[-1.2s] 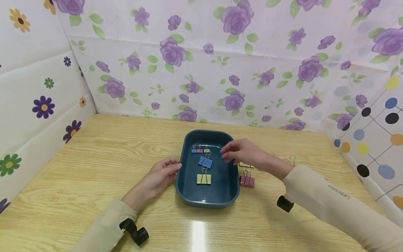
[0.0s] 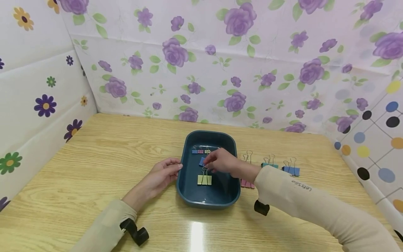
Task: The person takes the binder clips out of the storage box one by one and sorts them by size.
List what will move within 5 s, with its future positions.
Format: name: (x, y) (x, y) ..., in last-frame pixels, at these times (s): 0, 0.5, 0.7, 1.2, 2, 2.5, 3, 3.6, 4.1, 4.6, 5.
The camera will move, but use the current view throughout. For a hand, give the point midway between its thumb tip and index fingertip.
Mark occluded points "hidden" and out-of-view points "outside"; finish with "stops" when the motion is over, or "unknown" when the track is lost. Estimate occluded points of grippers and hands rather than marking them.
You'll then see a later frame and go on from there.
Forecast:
large yellow binder clip: (205, 179) (205, 179) (205, 180) (205, 177) (234, 162) (249, 166) (265, 175) (274, 185) stops
right hand: (203, 164) (202, 167) (202, 167) (203, 164) (231, 147) (246, 152) (262, 160) (270, 170) (271, 171) (272, 168) (270, 156)

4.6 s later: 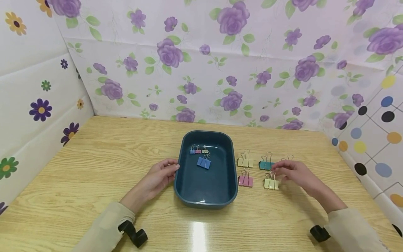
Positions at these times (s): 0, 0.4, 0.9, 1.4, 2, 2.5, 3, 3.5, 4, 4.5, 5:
large blue binder clip: (204, 162) (204, 162) (204, 162) (204, 162) (204, 162) (204, 162) (202, 163) (204, 165) (206, 161) (217, 155) (237, 147)
right hand: (269, 166) (267, 154) (251, 145) (230, 143) (212, 142) (204, 148) (202, 152) (202, 152) (205, 147) (215, 141) (235, 133)

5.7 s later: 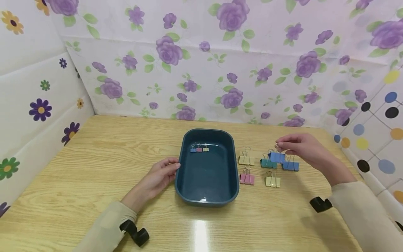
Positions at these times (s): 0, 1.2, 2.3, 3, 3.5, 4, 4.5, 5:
large blue binder clip: (277, 157) (298, 182) stops
right hand: (273, 142) (294, 168) (296, 154) (276, 124) (245, 117) (218, 116) (202, 124) (203, 135)

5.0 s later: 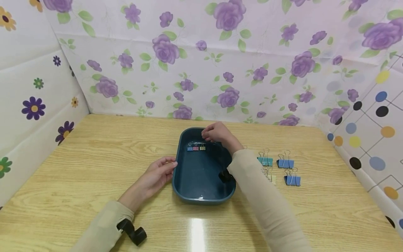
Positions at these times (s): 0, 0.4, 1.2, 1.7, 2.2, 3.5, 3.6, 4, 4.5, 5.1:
small yellow binder clip: (203, 148) (203, 148) (202, 148) (202, 146) (202, 140) (226, 152) (230, 154) (242, 165) (244, 188) (244, 193)
right hand: (200, 134) (200, 140) (200, 143) (198, 142) (198, 134) (222, 145) (226, 147) (238, 158) (241, 180) (242, 187)

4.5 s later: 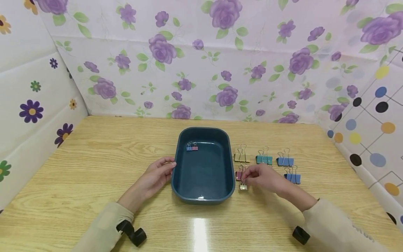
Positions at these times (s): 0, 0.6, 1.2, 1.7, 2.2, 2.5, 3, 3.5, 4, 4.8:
right hand: (240, 179) (241, 186) (242, 175) (240, 142) (206, 122) (195, 121) (190, 128) (190, 135) (193, 141) (193, 142)

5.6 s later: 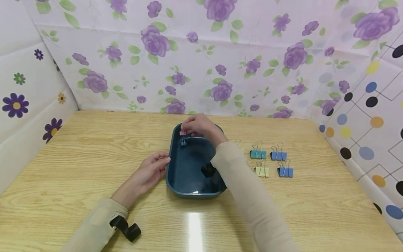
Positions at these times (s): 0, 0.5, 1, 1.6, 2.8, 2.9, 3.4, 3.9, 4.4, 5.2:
small pink binder clip: (183, 133) (183, 131) (201, 135) (223, 151) (260, 182) (262, 185) (264, 188) stops
right hand: (179, 127) (181, 126) (197, 129) (220, 145) (255, 175) (257, 178) (260, 180) (260, 180) (263, 175) (248, 126)

